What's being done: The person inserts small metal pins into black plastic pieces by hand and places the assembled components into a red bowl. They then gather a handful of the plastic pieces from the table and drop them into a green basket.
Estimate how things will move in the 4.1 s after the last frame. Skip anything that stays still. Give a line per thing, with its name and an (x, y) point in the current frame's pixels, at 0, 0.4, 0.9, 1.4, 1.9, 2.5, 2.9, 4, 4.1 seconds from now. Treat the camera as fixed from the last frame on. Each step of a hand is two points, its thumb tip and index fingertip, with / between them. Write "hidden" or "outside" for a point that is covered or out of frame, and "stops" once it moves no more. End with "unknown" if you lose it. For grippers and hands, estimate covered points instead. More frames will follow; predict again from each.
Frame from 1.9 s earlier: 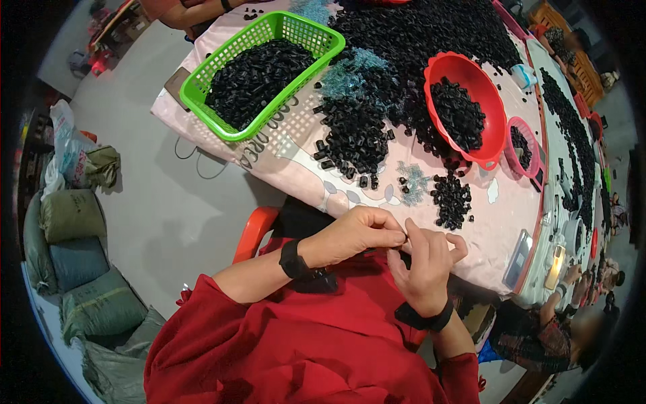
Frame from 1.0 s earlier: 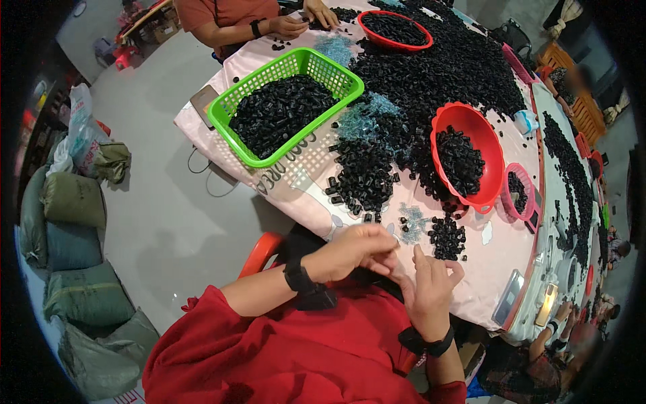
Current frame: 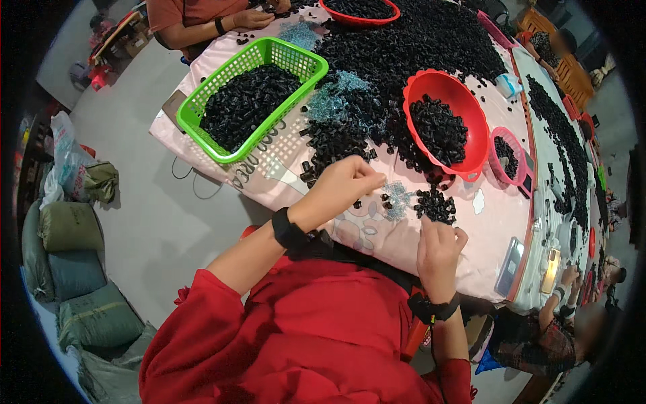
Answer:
small pile of black plastic caps: (435, 206) (437, 199) (439, 196) (430, 214) (432, 212) (431, 213) (430, 215) (455, 200) (455, 198)
left hand: (379, 179)/(368, 184) (379, 230)/(379, 233) (373, 237)/(375, 235) stops
right hand: (423, 238)/(422, 220) (422, 213)/(421, 192) (432, 213)/(431, 195) (443, 209)/(435, 190) (448, 205)/(442, 185) (446, 202)/(436, 185) (445, 210)/(440, 191) (430, 217)/(431, 197) (433, 214)/(434, 196)

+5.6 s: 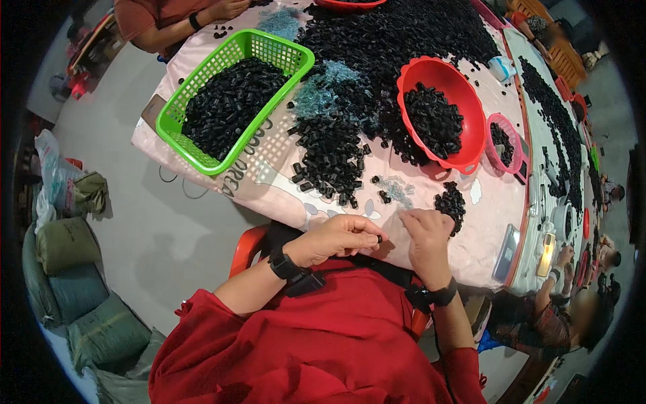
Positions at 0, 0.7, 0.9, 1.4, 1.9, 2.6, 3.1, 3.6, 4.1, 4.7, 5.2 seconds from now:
black plastic sleeve: (380, 238) (381, 240) (381, 238) (387, 243) (387, 243) (388, 291) (389, 284) (391, 279) (387, 249) (392, 242) (391, 243)
small black plastic cap: hidden hidden hidden hidden hidden hidden (361, 201) (376, 215) (400, 223) (408, 241) (398, 242)
small metal pin: hidden (410, 221) (416, 220) (397, 243) (391, 245) hidden hidden hidden hidden hidden hidden
left hand: (375, 241)/(383, 238) (377, 241)/(385, 240) (377, 239)/(385, 238) (383, 244)/(390, 239) (384, 246)/(388, 241) (382, 297)/(391, 291) (383, 289)/(392, 286) (386, 285)/(393, 280) (384, 256)/(393, 250) (387, 247)/(393, 240) (385, 249)/(392, 239)
right hand: (417, 228)/(408, 212) (414, 224)/(416, 219) (419, 226)/(422, 222) (403, 247)/(408, 243) (397, 253)/(397, 244) (365, 216)/(356, 204) (362, 208)/(365, 205) (387, 220)/(387, 209) (401, 229)/(400, 216) (407, 246)/(410, 232) (399, 247)/(402, 233)

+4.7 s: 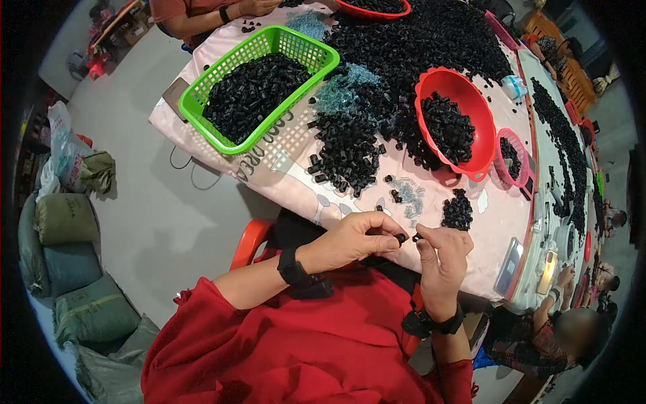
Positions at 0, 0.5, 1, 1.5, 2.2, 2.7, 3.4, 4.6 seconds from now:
black plastic sleeve: (401, 238) (400, 240) (402, 240) (400, 248) (398, 260) (343, 212) hidden hidden
small metal pin: hidden hidden hidden hidden hidden hidden (409, 209) (401, 229)
left hand: (396, 243)/(402, 237) (394, 245)/(401, 236) (395, 243)/(399, 242) (394, 244)/(394, 246) (398, 248)/(392, 261) (367, 187)/(377, 194) (374, 184)/(370, 179) (386, 231)/(393, 233)
right hand: (416, 242)/(420, 228) (407, 243)/(412, 229) (401, 252)/(408, 230) (392, 255)/(402, 234) (392, 262)/(400, 258) (419, 230)/(420, 209) (415, 226)/(414, 210) (406, 233)/(406, 221)

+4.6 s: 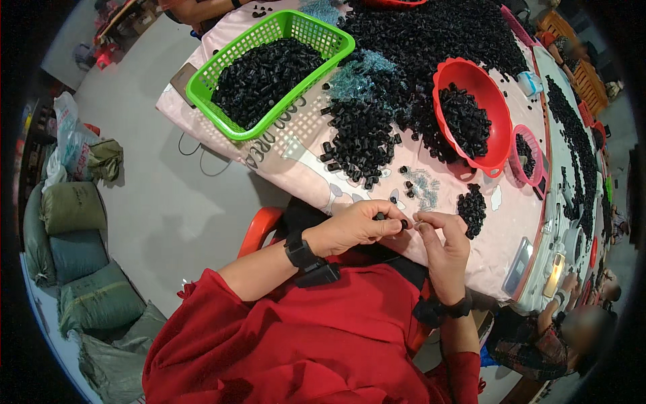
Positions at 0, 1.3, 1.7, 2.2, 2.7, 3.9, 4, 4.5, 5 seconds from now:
black plastic sleeve: (404, 224) (401, 253) (402, 233) (405, 226) (405, 227) (407, 228) (407, 230) (406, 237) (405, 237)
small black plastic cap: (393, 200) (392, 203) (409, 201) (414, 222) (409, 225) hidden hidden hidden hidden
left hand: (399, 224)/(407, 226) (396, 256)/(404, 255) (396, 235)/(402, 236) (399, 227)/(404, 226) (398, 230)/(403, 227) (401, 231)/(403, 234) (400, 228)/(402, 234) (402, 232)/(401, 238) (402, 231)/(401, 240)
right hand: (420, 227)/(421, 215) (402, 215)/(402, 199) (412, 211)/(414, 199) (420, 228)/(421, 218) (416, 231)/(415, 221) (405, 242)/(412, 222) (402, 243)/(412, 222) (396, 245)/(409, 228) (397, 243)/(409, 238)

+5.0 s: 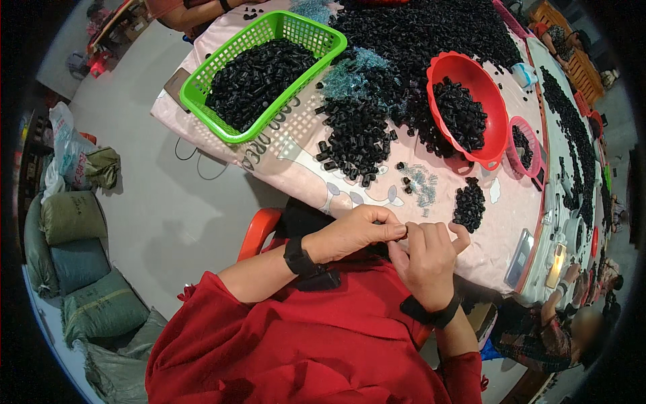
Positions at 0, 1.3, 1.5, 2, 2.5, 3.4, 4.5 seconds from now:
black plastic sleeve: (406, 233) (393, 212) (390, 213) (367, 216) hidden hidden hidden
handful of black plastic sleeves: hidden hidden hidden hidden hidden (376, 129) (384, 181)
left hand: (402, 228)/(402, 236) (388, 200)/(400, 214) (385, 196)/(396, 218) (383, 193)/(397, 198) (469, 101)/(469, 111) (378, 158)/(384, 150) (367, 186)/(366, 179)
right hand: (397, 240)/(410, 234) (422, 202)/(428, 200) (428, 207)/(432, 203) (449, 215)/(450, 202) (451, 224)/(449, 215) stops

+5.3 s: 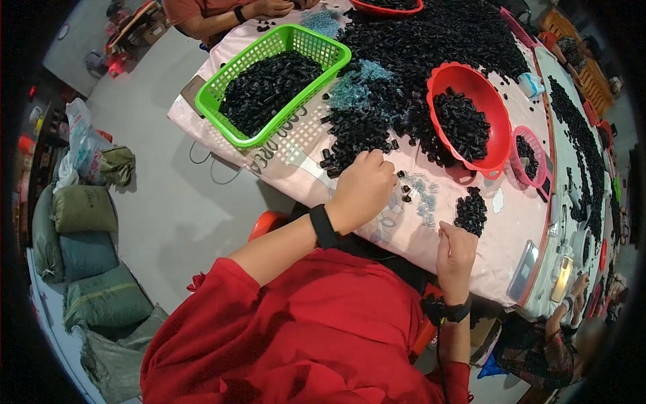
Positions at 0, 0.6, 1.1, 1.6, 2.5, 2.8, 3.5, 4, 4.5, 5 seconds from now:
black plastic sleeve: hidden hidden (398, 210) (398, 219) (405, 233) (409, 233) (410, 237) (406, 239) (405, 245) (405, 248)
small metal pin: hidden hidden hidden (447, 211) (442, 226) (434, 229) (414, 238) hidden hidden hidden
left hand: (392, 178)/(387, 178) (398, 193)/(389, 184) (398, 216)/(397, 208) (396, 224)/(401, 218) (402, 236)/(412, 233) (405, 236)/(416, 233) (404, 240)/(414, 235) (401, 240)/(410, 238) (400, 247)/(407, 245) (401, 250)/(408, 248)
right hand: (446, 235)/(444, 226) (441, 239)/(437, 226) (438, 232)/(431, 212) (448, 222)/(448, 212) (442, 230)/(445, 227) (435, 238)/(438, 229) (420, 243)/(420, 234) (414, 248)/(415, 238) (440, 234)/(440, 217) (464, 208)/(466, 194)

